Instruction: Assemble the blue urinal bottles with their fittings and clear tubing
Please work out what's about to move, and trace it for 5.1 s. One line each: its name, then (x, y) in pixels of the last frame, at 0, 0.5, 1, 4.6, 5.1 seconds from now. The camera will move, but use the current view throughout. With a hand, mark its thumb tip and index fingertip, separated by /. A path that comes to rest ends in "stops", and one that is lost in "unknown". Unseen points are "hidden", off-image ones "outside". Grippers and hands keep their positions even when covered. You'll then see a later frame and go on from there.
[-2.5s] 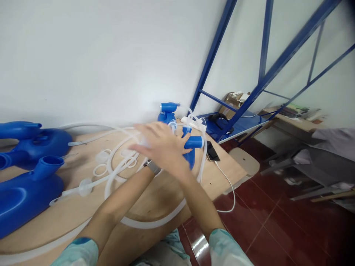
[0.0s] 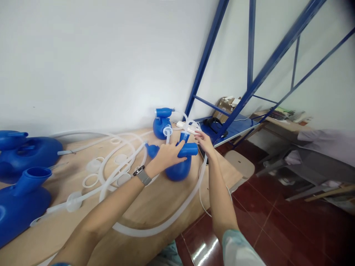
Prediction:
blue funnel attachment with handle: (186, 150) (186, 150) (186, 150) hidden outside
blue urinal bottle: (179, 168) (179, 168) (179, 168) (170, 161) (171, 161)
blue urinal bottle: (20, 208) (20, 208) (20, 208) (20, 208) outside
right hand: (194, 135)/(194, 133) (178, 138)/(184, 140) (178, 136)/(181, 138) (177, 140)/(176, 131) (179, 141)/(176, 130)

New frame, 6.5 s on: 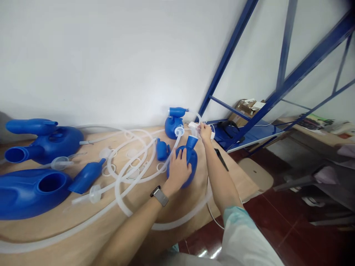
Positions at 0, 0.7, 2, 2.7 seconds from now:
blue urinal bottle: (186, 163) (197, 175) (189, 167) (189, 167)
long clear tube with cap: (166, 226) (166, 226) (166, 226) (159, 226)
left hand: (187, 163)/(184, 149) (189, 144)/(185, 146) (162, 144)/(160, 145) (180, 131)/(179, 129)
right hand: (203, 121)/(198, 127) (186, 156)/(185, 148) (176, 124)/(180, 129) (180, 125)/(179, 129)

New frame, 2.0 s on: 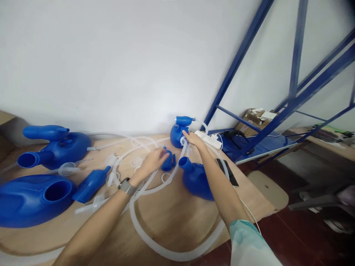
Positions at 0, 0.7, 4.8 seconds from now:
long clear tube with cap: (180, 256) (163, 246) (179, 249)
left hand: (168, 153)/(166, 153) (187, 140)/(185, 138) (188, 139)/(182, 138)

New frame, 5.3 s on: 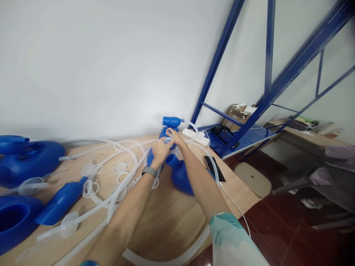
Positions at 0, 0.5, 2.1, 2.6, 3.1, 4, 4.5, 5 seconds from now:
long clear tube with cap: (161, 264) outside (115, 209) stops
white plastic ring: hidden (167, 143) (169, 144) (175, 149) (114, 168) hidden hidden hidden
white plastic rim fitting: (163, 120) (163, 120) (163, 120) (163, 120) (163, 120) (162, 122) (143, 126) (123, 144)
left hand: (173, 140)/(168, 140) (152, 143)/(148, 144) (171, 146)/(169, 146) (174, 149)/(171, 151) (120, 174)/(117, 170) (162, 117)/(163, 122) (147, 126)/(146, 125) (128, 152)/(129, 145)
right hand: (167, 133)/(166, 134) (167, 132)/(165, 133) (166, 133)/(165, 133) (167, 133)/(165, 133) (166, 133)/(167, 133) (163, 128)/(167, 120) (167, 127)/(170, 118) (167, 128)/(170, 118)

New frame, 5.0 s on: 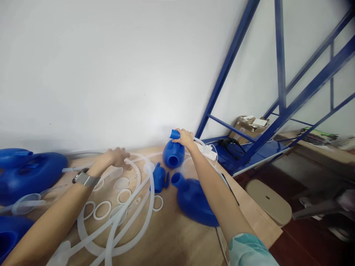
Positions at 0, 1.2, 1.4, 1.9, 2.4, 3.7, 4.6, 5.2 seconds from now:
long clear tube with cap: (109, 251) (109, 251) (109, 251) (117, 225) (115, 228) (113, 230) outside outside
left hand: (130, 167)/(132, 158) (134, 168)/(135, 161) (155, 151)/(155, 145) (178, 137)/(175, 133) (179, 137)/(176, 132) (181, 142)/(177, 132) (165, 114)/(165, 111) outside
right hand: (172, 140)/(175, 130) (175, 134)/(178, 122) (192, 126)/(189, 127) (186, 134)/(186, 133) (191, 134)/(189, 135) (183, 139)/(190, 140) (213, 141)/(216, 132) (192, 202)/(193, 184)

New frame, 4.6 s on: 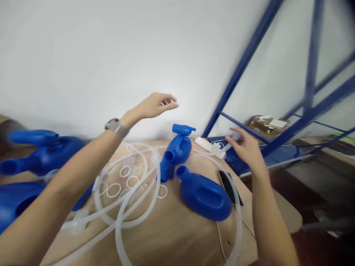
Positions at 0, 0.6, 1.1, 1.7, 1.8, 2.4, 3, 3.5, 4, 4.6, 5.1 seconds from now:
blue funnel attachment with handle: (84, 197) (84, 197) (84, 197) (85, 178) (86, 178) (94, 182) (76, 186) (91, 182) (90, 201) (86, 265) outside
long clear tube with cap: (125, 259) outside outside stops
white plastic ring: (162, 191) (162, 191) (162, 191) (162, 191) (163, 195) (135, 182) (113, 184) (130, 180) (127, 205) (114, 257) (98, 252)
white plastic ring: hidden (132, 181) (132, 181) (132, 181) (132, 181) (132, 181) (132, 181) (132, 181) (132, 181) (132, 181) (116, 184)
left hand: (177, 107)/(176, 105) outside (66, 234)/(73, 220) (90, 183)/(91, 169) unknown
right hand: (223, 138)/(227, 129) (196, 194)/(199, 178) (127, 234)/(127, 217) (160, 199)/(161, 192) (160, 199)/(164, 193) (120, 199)/(129, 171) (101, 200)/(91, 166) (110, 194)/(103, 171) (61, 240)/(80, 197) outside/(99, 236) (111, 191)/(110, 185)

